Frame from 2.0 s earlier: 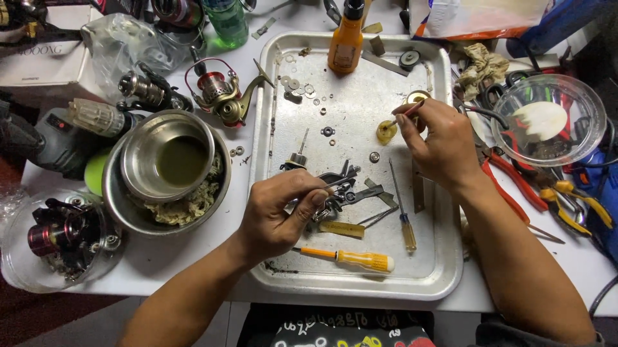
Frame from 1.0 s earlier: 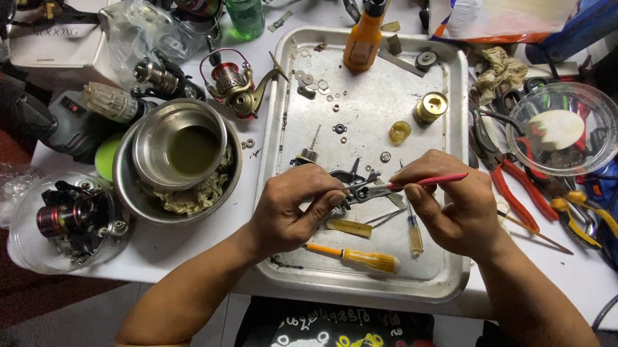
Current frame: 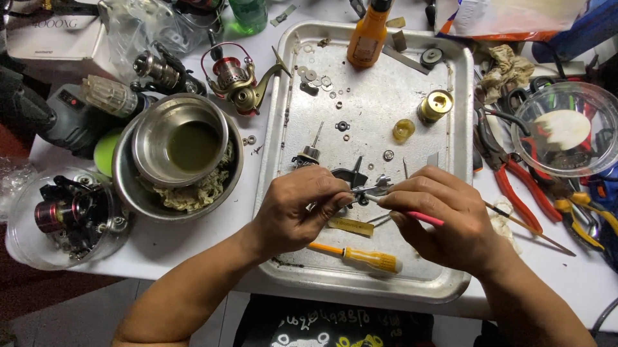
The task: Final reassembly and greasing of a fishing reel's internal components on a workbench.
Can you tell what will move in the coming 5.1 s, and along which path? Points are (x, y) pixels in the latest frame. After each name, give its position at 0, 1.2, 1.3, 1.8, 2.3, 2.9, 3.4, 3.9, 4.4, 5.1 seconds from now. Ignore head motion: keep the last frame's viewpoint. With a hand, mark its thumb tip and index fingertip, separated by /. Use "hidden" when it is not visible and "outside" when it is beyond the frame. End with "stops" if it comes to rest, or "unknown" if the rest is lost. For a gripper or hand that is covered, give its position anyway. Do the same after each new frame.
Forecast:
pink-handled small brush: (407, 212) (406, 213) (403, 214) (408, 213) (419, 201) (408, 202) (409, 211) (409, 208) (410, 203) (417, 202)
right hand: (390, 213)/(384, 202) (397, 210)/(387, 205) (392, 210)/(382, 208) (405, 209)/(390, 210) (407, 205)/(395, 200) (392, 206)/(383, 198) (395, 210)/(386, 200) (397, 209)/(386, 202) (398, 204)/(392, 196) (402, 201)/(395, 196)

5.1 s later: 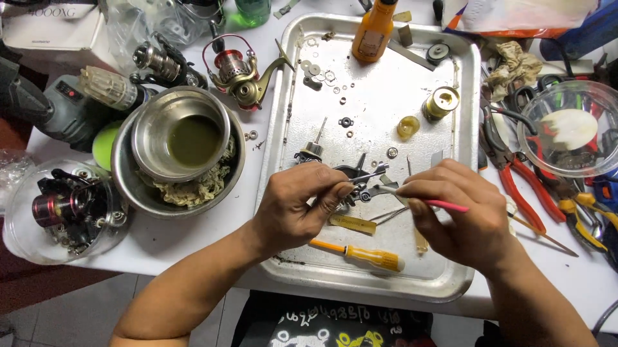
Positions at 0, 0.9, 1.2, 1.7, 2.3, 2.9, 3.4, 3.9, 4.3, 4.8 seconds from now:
pink-handled small brush: (424, 200) (438, 128) (443, 125) (439, 177) (436, 180) (429, 193) (425, 194) (425, 195) (423, 210) (420, 215)
thin metal reel shaft with slider block: (351, 179) (350, 174) (351, 174) (355, 185) (355, 185) (358, 187) stops
right hand: (409, 199)/(401, 193) (429, 132)/(428, 123) (436, 129)/(435, 122) (434, 181)/(418, 178) (431, 182)/(415, 181) (420, 194)/(407, 192) (414, 194)/(406, 191) (415, 199)/(403, 196) (414, 209)/(406, 205) (419, 212)/(403, 212)

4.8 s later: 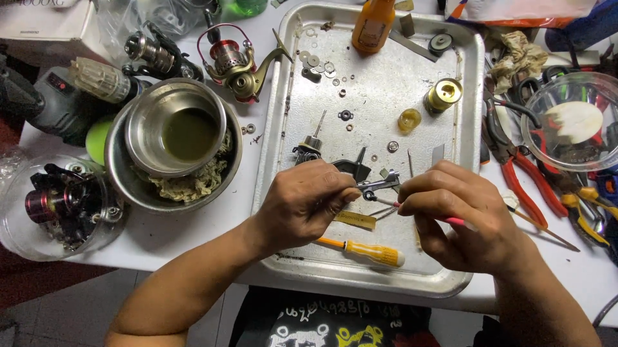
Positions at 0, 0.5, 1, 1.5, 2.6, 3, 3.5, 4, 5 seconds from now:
pink-handled small brush: (421, 212) (415, 211) (416, 211) (423, 209) (427, 206) (421, 205) (390, 236) (377, 242) (431, 201)
right hand: (420, 209)/(404, 209) (405, 207)/(395, 204) (411, 209)/(397, 209) (417, 206)/(405, 206) (419, 208)/(408, 205) (409, 203)/(405, 196) (381, 234)/(379, 224) (376, 243)/(370, 234) (425, 200)/(412, 194)

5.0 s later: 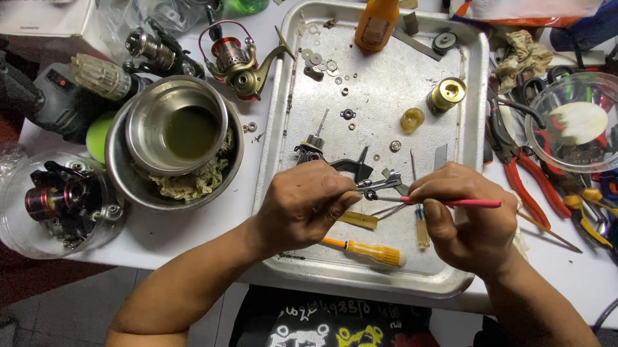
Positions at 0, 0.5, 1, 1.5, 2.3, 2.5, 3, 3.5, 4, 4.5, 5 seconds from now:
pink-handled small brush: (435, 201) (417, 212) (427, 206) (392, 169) (483, 141) (482, 127) (446, 113) (445, 114) (487, 131) (422, 208) (416, 212)
thin metal reel shaft with slider block: (360, 190) (362, 191) (352, 175) (341, 156) (333, 166) (338, 165) (338, 163) stops
left hand: (356, 200)/(356, 197) (358, 202)/(357, 197) (349, 185)/(350, 188) (336, 169)/(348, 173) (361, 204)/(359, 190) (353, 213)/(361, 182) (357, 204)/(359, 179) (341, 166)/(332, 143) (330, 152)/(326, 140) stops
right hand: (428, 201)/(414, 195) (404, 206)/(395, 203) (411, 203)/(412, 193) (372, 215)/(378, 177) (466, 142)/(455, 128) (470, 120)/(461, 119) (438, 115)/(442, 109) (438, 114)/(435, 106) (476, 131)/(477, 122) (411, 211)/(413, 198) (405, 215)/(406, 202)

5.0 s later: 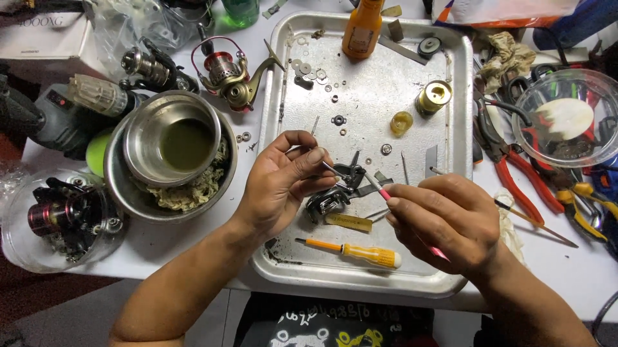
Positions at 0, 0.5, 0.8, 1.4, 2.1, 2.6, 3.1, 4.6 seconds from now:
pink-handled small brush: (402, 212) (416, 163) (394, 160) (402, 179) (448, 218) (429, 225) (437, 213) (442, 230)
thin metal reel shaft with slider block: (325, 165) (328, 170) (338, 179) (348, 201) (350, 198) (349, 197) (351, 199) (355, 209)
left hand: (318, 156)/(312, 145) (322, 160)/(319, 147) (331, 168)/(327, 160) (358, 213)/(360, 207) (363, 216)/(358, 205) (363, 213)/(358, 203) (364, 212)/(359, 206) (363, 217)/(361, 207)
right hand: (392, 215)/(392, 203) (397, 191)/(389, 176) (361, 199)/(373, 174) (368, 230)/(377, 186) (445, 227)/(416, 206) (417, 221)/(410, 215) (419, 215)/(425, 203) (430, 235)/(425, 211)

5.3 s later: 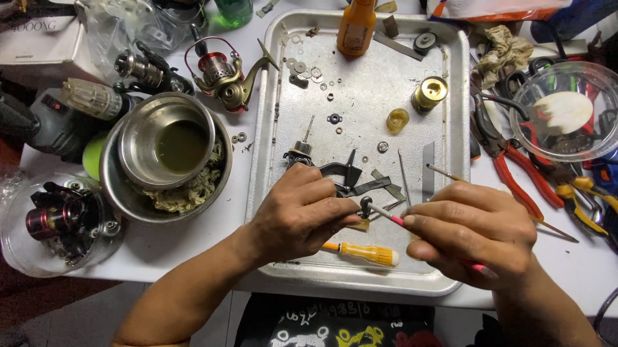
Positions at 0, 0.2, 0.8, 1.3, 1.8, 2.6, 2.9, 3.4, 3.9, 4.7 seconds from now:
pink-handled small brush: (429, 238) (451, 236) (431, 240) (427, 241) (468, 213) (435, 235) (431, 236) (441, 239) (455, 232) (432, 239)
thin metal reel shaft with slider block: (351, 210) (341, 203) (349, 208) (351, 209) (335, 202) (343, 206) (346, 206) (347, 209) (353, 216) (354, 212)
left hand: (358, 220)/(358, 205) (352, 212)/(350, 205) (357, 219)/(356, 206) (359, 219)/(357, 206) (343, 205)/(344, 204) (351, 212)/(351, 209) (354, 214)/(353, 208) (354, 216)/(354, 208) (358, 224)/(357, 213) (367, 218)/(356, 205)
right hand: (408, 247)/(408, 220) (441, 245)/(437, 218) (413, 247)/(411, 222) (406, 252)/(404, 220) (479, 220)/(457, 197) (419, 241)/(412, 218) (416, 242)/(416, 220) (427, 251)/(427, 220) (450, 237)/(435, 210) (412, 239)/(414, 223)

